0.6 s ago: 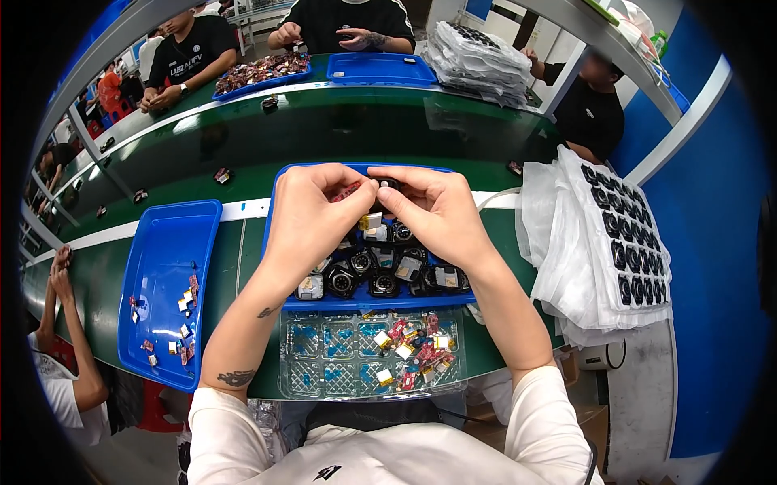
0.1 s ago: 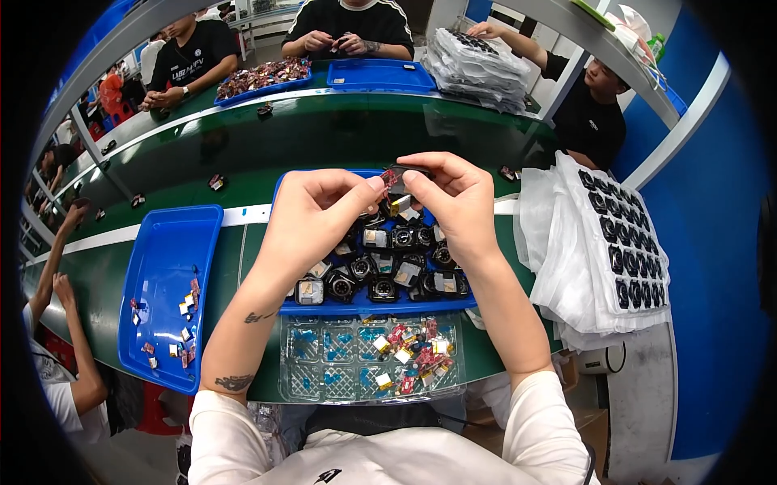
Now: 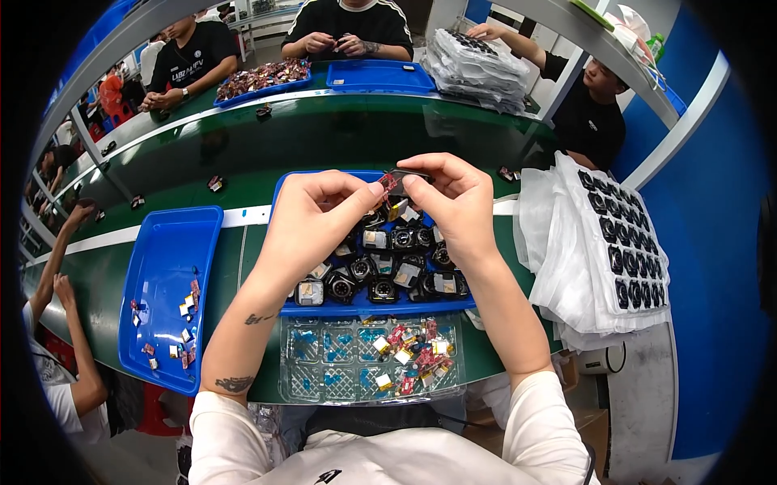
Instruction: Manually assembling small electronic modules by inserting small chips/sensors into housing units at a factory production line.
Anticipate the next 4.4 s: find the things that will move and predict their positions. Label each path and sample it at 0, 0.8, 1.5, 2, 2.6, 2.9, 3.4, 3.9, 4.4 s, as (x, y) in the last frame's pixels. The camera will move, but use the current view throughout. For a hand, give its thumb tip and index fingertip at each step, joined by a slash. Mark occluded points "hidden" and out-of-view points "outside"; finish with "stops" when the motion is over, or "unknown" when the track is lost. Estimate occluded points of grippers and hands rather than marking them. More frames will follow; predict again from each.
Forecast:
black housing with red circuit board: (397, 182) (401, 175) (324, 157) (265, 173) stops
red circuit board with battery: hidden hidden hidden hidden hidden (451, 261) (450, 242) (423, 251) (371, 324)
left hand: (378, 188)/(379, 198) (389, 182)/(386, 178) (324, 159)/(310, 148) (385, 334)/(395, 320) (401, 324)/(397, 314) (439, 266)/(426, 266) (399, 268)/(385, 250) (128, 438)/(120, 437) (292, 400)/(272, 403)
right hand: (408, 180)/(400, 165) (420, 179)/(416, 158) (640, 436)/(635, 448) outside/(605, 481) (557, 404)/(541, 375) (486, 212)/(453, 200) (469, 207)/(457, 202) (423, 236)/(408, 225) (375, 317)/(366, 309)

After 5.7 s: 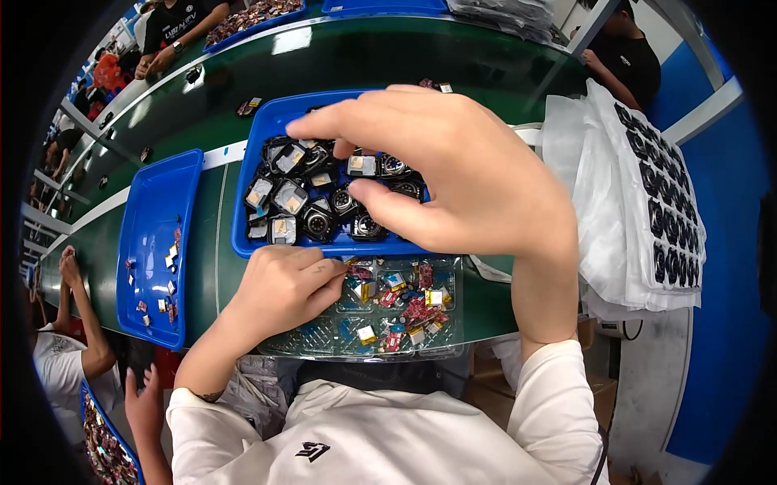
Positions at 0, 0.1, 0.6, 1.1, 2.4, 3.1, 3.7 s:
red circuit board with battery: (353, 267) (361, 257) (383, 130) (363, 128) (315, 130) (299, 136) (227, 108)
left hand: (336, 279)/(338, 266) (328, 255)/(334, 248) (350, 143)/(356, 91) (349, 127)/(339, 115) (355, 131)/(355, 134) (336, 144)/(333, 144) (263, 107)/(272, 111)
right hand: (368, 177)/(335, 153) (358, 208)/(367, 189) (389, 149)/(392, 139) (366, 134)/(363, 106) (383, 106)/(404, 75) (366, 117)/(368, 127) (377, 163)/(378, 164)

